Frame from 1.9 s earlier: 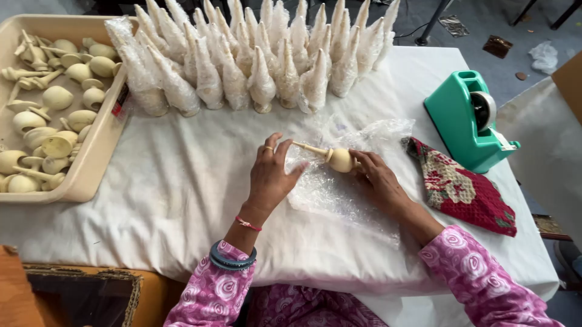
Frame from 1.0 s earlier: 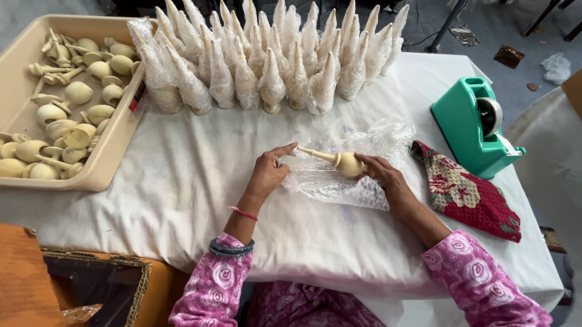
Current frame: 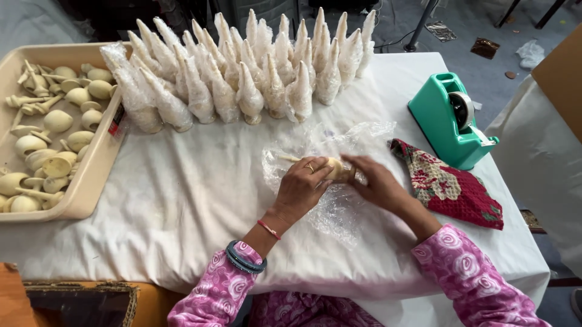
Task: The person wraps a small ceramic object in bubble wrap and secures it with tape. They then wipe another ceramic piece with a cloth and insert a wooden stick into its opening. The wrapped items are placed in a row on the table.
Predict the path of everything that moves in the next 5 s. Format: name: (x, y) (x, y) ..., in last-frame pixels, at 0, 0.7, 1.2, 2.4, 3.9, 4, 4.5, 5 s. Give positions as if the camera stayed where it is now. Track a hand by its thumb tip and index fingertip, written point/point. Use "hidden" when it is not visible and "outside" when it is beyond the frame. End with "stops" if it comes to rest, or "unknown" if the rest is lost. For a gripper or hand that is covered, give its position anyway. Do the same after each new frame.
clear bubble wrap sheet: (327, 177) (327, 181) (325, 178) (320, 180) (324, 196) (324, 197) (327, 195) (324, 190)
left hand: (330, 183)/(330, 168) (324, 184)/(330, 172) (322, 185)/(328, 170) (323, 184)/(327, 172) (304, 194)/(309, 186) (304, 201)/(309, 196) (325, 194)/(323, 192) (321, 205)/(323, 192)
right hand: (347, 181)/(341, 154) (356, 156)/(351, 146) (371, 181)/(368, 163) (348, 182)/(326, 153) (336, 191)/(323, 162) (335, 189)/(320, 164) (337, 186)/(327, 157) (324, 187)/(315, 156)

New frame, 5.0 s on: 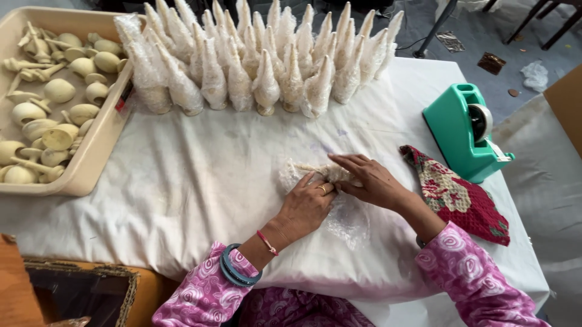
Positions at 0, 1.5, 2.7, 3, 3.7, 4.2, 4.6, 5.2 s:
cream bulb-shaped ornament with a thin stick: (336, 174) (346, 167) (345, 167) (342, 168) (340, 171) (340, 168) (337, 171) (316, 168)
clear bubble wrap sheet: (335, 191) (328, 179) (325, 181) (322, 182) (322, 185) (327, 182) (310, 178) (312, 167)
left hand: (330, 206)/(334, 193) (276, 147)/(284, 133) (283, 147)/(282, 138) (266, 147)/(269, 144) (300, 160)/(300, 158) (309, 159)/(294, 166) (307, 151)/(308, 137) (326, 155)/(326, 141)
right hand: (336, 188)/(330, 156) (342, 179)/(339, 157) (348, 176)/(341, 160) (340, 180)/(334, 160) (339, 184)/(333, 165) (337, 185)/(332, 162) (332, 187)/(334, 164) (332, 179)/(328, 154)

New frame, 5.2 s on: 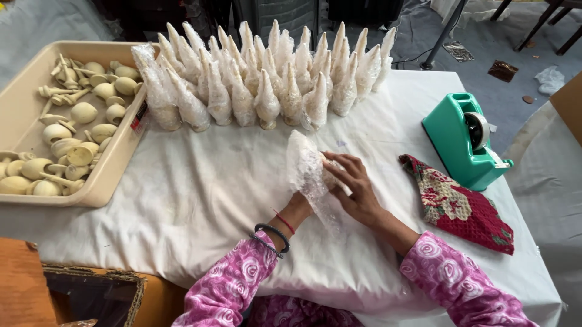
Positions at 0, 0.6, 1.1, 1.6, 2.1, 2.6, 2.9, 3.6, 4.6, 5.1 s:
cream bulb-shaped ornament with a thin stick: (315, 177) (320, 166) (317, 165) (329, 177) (332, 177) (329, 196) (330, 189) (333, 178) (321, 181) (306, 163)
clear bubble wrap sheet: (310, 176) (332, 168) (328, 171) (331, 180) (334, 179) (324, 196) (328, 191) (333, 179) (319, 179) (306, 163)
left hand: (324, 164)/(325, 151) (328, 157)/(321, 163) (328, 155)/(319, 172) (321, 154)/(342, 166) (332, 161)/(330, 180) (318, 157)/(349, 190) (314, 155)/(348, 181) (316, 158)/(341, 169) (318, 165)/(339, 162) (295, 151)/(296, 144)
right hand: (329, 187)/(323, 162) (350, 152)/(347, 143) (346, 159)/(369, 129) (340, 159)/(337, 160) (346, 153)/(352, 141) (341, 160)/(320, 157) (346, 156)/(338, 160) (346, 159)/(343, 160) (331, 166)/(345, 147) (333, 162)/(331, 150)

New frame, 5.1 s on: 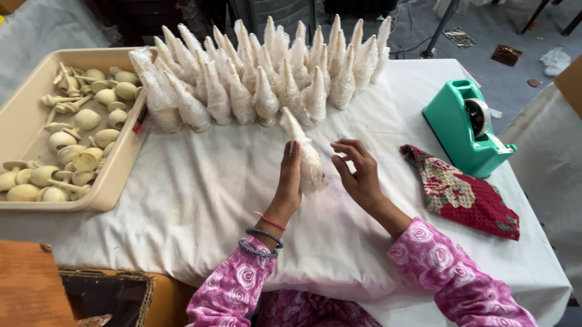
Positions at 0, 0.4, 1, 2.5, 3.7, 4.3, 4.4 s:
cream bulb-shaped ornament with a thin stick: (307, 159) (286, 152) (300, 155) (311, 160) (293, 157) (305, 163) (307, 167)
clear bubble wrap sheet: (307, 159) (290, 155) (302, 160) (312, 160) (293, 158) (306, 163) (308, 167)
left hand: (295, 148)/(296, 140) (263, 140)/(277, 135) (283, 146)/(283, 135) (320, 157)/(313, 143) (275, 144)/(291, 146) (298, 148)/(309, 147) (303, 148)/(312, 146)
right hand: (334, 157)/(332, 144) (323, 194)/(321, 158) (310, 191)/(304, 182) (327, 152)/(325, 156) (308, 179)/(309, 184) (322, 178)/(323, 164) (323, 177)/(330, 170)

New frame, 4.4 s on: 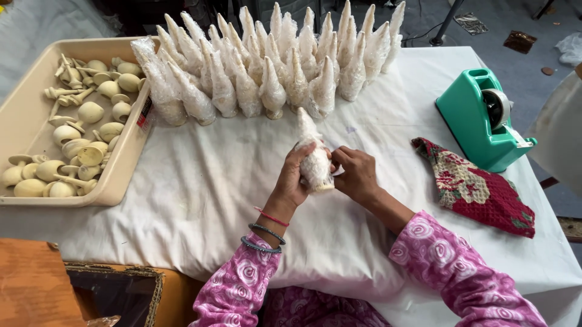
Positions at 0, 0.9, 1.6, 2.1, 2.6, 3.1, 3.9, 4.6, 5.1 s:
cream bulb-shaped ornament with a thin stick: (314, 161) (324, 168) (327, 167) (340, 155) (343, 153) (345, 151) (346, 153) (323, 147) (320, 171)
clear bubble wrap sheet: (315, 161) (324, 168) (327, 167) (340, 155) (343, 153) (345, 149) (346, 151) (323, 147) (320, 168)
left hand: (309, 142)/(318, 140) (335, 171)/(326, 139) (296, 140)/(311, 137) (288, 142)/(311, 129) (337, 173)/(328, 140) (339, 176)/(346, 149) (342, 173)/(328, 129) (327, 173)/(320, 126) (309, 180)/(327, 129)
right hand: (329, 171)/(336, 164) (338, 157)/(335, 153) (339, 152)/(332, 157) (356, 139)/(347, 144) (351, 142)/(341, 144) (356, 140)/(349, 146) (347, 145)/(347, 155) (336, 148)/(338, 138) (333, 156)/(330, 141)

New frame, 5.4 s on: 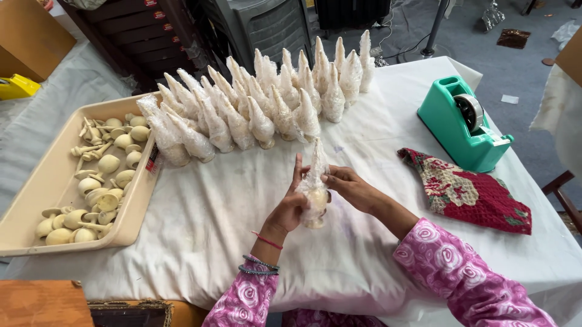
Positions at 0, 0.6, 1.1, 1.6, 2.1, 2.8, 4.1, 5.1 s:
cream bulb-shaped ornament with a thin stick: (315, 193) (317, 178) (314, 188) (314, 179) (318, 180) (316, 198) (330, 188) (316, 177)
clear bubble wrap sheet: (315, 190) (317, 174) (314, 184) (316, 176) (320, 177) (317, 195) (331, 186) (316, 177)
left hand: (304, 201)/(302, 154) (317, 177)/(308, 156) (314, 182)/(314, 172) (324, 182)/(320, 173) (327, 183)/(320, 173) (320, 184)/(327, 179) (331, 165)/(342, 171) (312, 160)/(322, 165)
right hand: (322, 176)/(308, 175) (325, 173)/(326, 176) (325, 177)/(324, 163) (330, 165)/(334, 160) (338, 159)/(333, 166) (329, 172)/(325, 170) (338, 166)/(327, 162) (324, 187)/(329, 174)

